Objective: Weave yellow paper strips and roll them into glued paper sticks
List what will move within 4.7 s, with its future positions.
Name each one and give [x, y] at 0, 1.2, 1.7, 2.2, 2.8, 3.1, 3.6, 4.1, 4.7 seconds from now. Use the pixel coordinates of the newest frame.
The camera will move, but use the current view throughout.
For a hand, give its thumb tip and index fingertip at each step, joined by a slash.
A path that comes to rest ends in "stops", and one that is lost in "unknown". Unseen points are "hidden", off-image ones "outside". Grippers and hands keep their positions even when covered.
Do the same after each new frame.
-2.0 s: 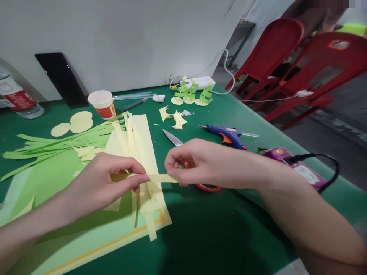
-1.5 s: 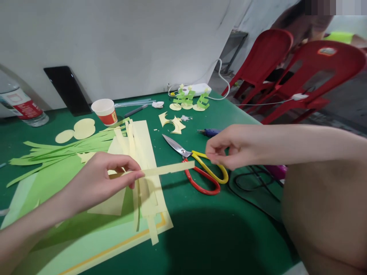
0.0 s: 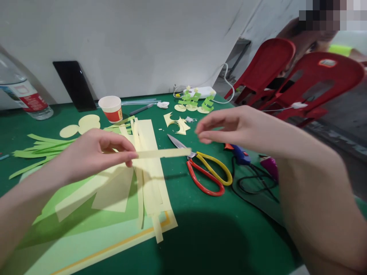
long creased yellow paper strip: hidden [156, 145] [179, 114] [145, 152] [128, 163] [129, 162] [126, 160] [115, 161] [116, 159]
scissors with red and yellow handles: [192, 156] [192, 156] [192, 156] [192, 156] [192, 156] [193, 156] [202, 152] [218, 148] [203, 179]
right hand: [202, 143]/[197, 144] [206, 129]/[208, 133] [226, 107]/[223, 111] [172, 160]/[161, 160] [180, 165]/[177, 164] [208, 174]/[202, 160] [215, 164]/[200, 155] [221, 174]/[195, 159] [208, 194]/[194, 203]

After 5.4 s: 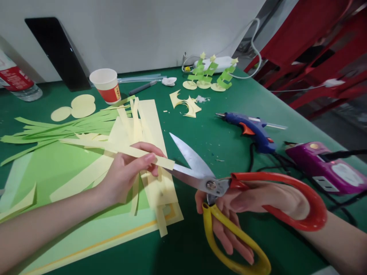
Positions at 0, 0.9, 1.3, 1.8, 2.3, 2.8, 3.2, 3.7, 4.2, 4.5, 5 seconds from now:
long creased yellow paper strip: [122, 149] [129, 149] [130, 147] [135, 142] [137, 143] [138, 146] [139, 153] [141, 159] [142, 156] [147, 145] [148, 152]
scissors with red and yellow handles: [213, 186] [207, 197] [205, 194] [205, 191] [210, 194] [211, 194] [211, 198] [207, 199] [206, 199] [207, 189] [212, 196]
left hand: [157, 155]/[163, 158] [170, 175]/[168, 179] [169, 174]/[169, 175] [165, 163]/[165, 156] [157, 150]/[163, 152] [161, 159]/[167, 160] [167, 170]/[171, 169] [174, 179]/[174, 174] [172, 178]/[172, 177] [159, 154]/[161, 158] [164, 162]/[168, 162]
right hand: [229, 212]/[197, 215] [215, 212]/[198, 217] [213, 211]/[209, 223] [214, 215]/[190, 210] [219, 218]/[193, 211] [217, 215]/[198, 214] [215, 216]/[204, 220] [211, 211]/[215, 230] [206, 211]/[218, 230] [212, 207]/[223, 233] [220, 216]/[195, 212]

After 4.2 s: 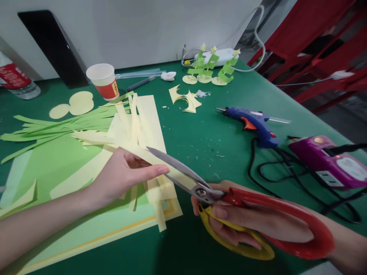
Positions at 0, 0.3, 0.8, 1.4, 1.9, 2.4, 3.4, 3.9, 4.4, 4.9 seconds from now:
long creased yellow paper strip: [139, 152] [143, 141] [144, 147] [144, 153] [145, 147] [150, 155] [96, 159] [154, 172] [188, 175] [168, 187]
scissors with red and yellow handles: [204, 194] [205, 185] [209, 191] [209, 195] [208, 191] [208, 192] [199, 136] [201, 136] stops
left hand: [169, 174]/[169, 173] [156, 149]/[157, 154] [161, 158]/[165, 158] [165, 170]/[169, 170] [167, 165]/[170, 171] [148, 163]/[156, 152] [123, 127]/[119, 148] [168, 179]/[178, 179] unknown
right hand: [203, 206]/[215, 225] [209, 203]/[220, 227] [217, 212]/[193, 208] [209, 203]/[206, 222] [206, 204]/[204, 218] [220, 214]/[215, 226] [198, 145]/[195, 137] [153, 134]/[165, 149] [187, 91]/[203, 95] [148, 143]/[159, 151]

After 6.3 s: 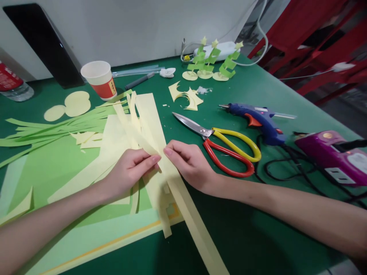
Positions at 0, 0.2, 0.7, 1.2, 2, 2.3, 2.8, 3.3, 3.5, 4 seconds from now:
long creased yellow paper strip: [174, 182] [174, 178] [170, 175] [166, 163] [167, 161] [161, 154] [165, 154] [159, 148] [160, 144] [154, 140]
left hand: [160, 157]/[150, 177] [163, 159]/[154, 177] [163, 162]/[157, 180] [159, 154]/[154, 172] [163, 158]/[154, 178] [158, 153]/[152, 170] [162, 158]/[158, 178] [164, 162]/[162, 177] [162, 158]/[159, 177] [164, 159]/[155, 177]

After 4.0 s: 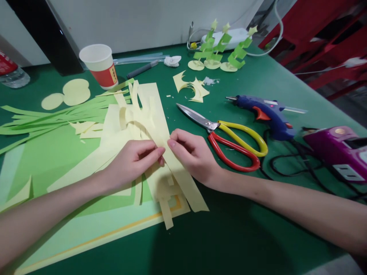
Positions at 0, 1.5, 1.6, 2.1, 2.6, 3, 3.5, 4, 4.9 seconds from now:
long creased yellow paper strip: [157, 130] [154, 127] [154, 125] [154, 126] [153, 123] [159, 124] [157, 120] [161, 120] [167, 110]
left hand: [167, 150]/[157, 169] [167, 150]/[158, 168] [167, 149]/[159, 167] [169, 151]/[163, 163] [166, 152]/[159, 168] [163, 147]/[161, 163] [166, 153]/[163, 168] [168, 156]/[163, 167] [161, 140]/[153, 155]

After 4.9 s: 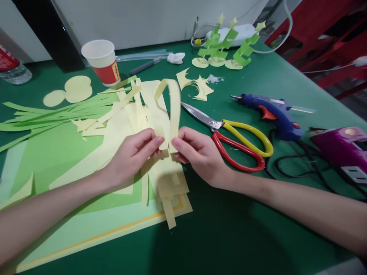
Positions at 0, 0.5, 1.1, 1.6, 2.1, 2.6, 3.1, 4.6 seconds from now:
long creased yellow paper strip: [171, 107] [149, 114] [175, 141] [152, 150] [156, 169] [156, 169] [156, 169] hidden
wide yellow paper strip: [87, 164] [87, 164] [87, 164] [87, 164] [77, 158] [102, 175] [99, 179] [132, 211]
left hand: [164, 138]/[155, 153] [166, 147]/[155, 167] [180, 211]/[147, 234] [123, 143]/[109, 143] [111, 130]/[88, 135] [137, 150]/[118, 158] [175, 158]/[184, 158] [176, 167]/[168, 182]
right hand: [171, 137]/[180, 151] [168, 154]/[166, 112] [165, 73]/[148, 68] [143, 110]/[145, 105] [132, 154]/[146, 119] [139, 129]/[139, 131] [175, 148]/[174, 159] unknown

